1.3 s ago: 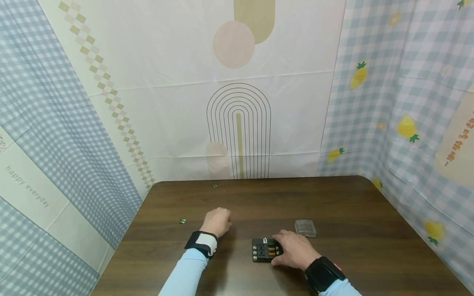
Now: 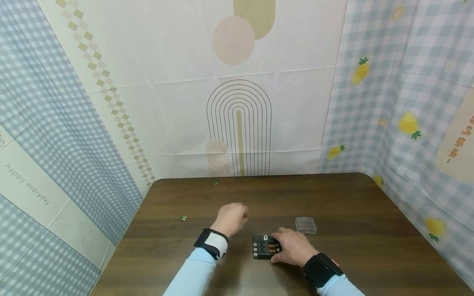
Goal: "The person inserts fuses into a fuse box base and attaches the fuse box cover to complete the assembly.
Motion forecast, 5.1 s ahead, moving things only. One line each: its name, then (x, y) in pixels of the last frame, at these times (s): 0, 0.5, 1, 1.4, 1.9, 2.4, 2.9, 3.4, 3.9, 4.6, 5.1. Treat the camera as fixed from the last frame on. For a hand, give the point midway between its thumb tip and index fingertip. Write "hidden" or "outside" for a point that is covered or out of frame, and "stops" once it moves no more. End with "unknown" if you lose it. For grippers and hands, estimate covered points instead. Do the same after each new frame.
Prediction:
left hand: (248, 219) (254, 220) (259, 224) (260, 226) (264, 232) (264, 238) (265, 240) stops

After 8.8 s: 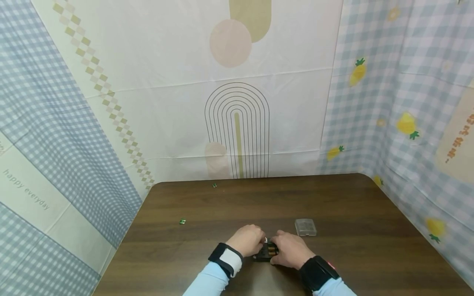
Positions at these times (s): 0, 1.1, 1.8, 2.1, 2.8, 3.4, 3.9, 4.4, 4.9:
left hand: (264, 245) (247, 233) (233, 227) (227, 225) (214, 221) (205, 220) (195, 218) (186, 216) (186, 217)

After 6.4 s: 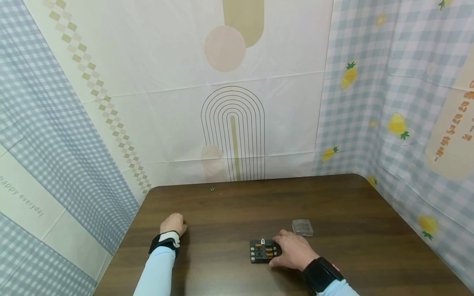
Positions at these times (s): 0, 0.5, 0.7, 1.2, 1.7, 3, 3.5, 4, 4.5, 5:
left hand: (185, 226) (184, 226) (184, 227) (184, 225) (189, 225) (205, 224) (212, 224) (218, 225) (224, 226) (229, 227)

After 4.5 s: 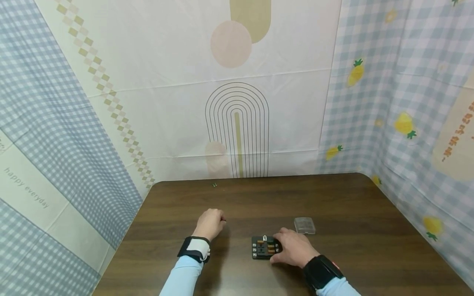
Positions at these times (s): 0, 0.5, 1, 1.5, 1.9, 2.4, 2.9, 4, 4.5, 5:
left hand: (227, 222) (232, 224) (239, 223) (246, 225) (251, 227) (257, 230) unknown

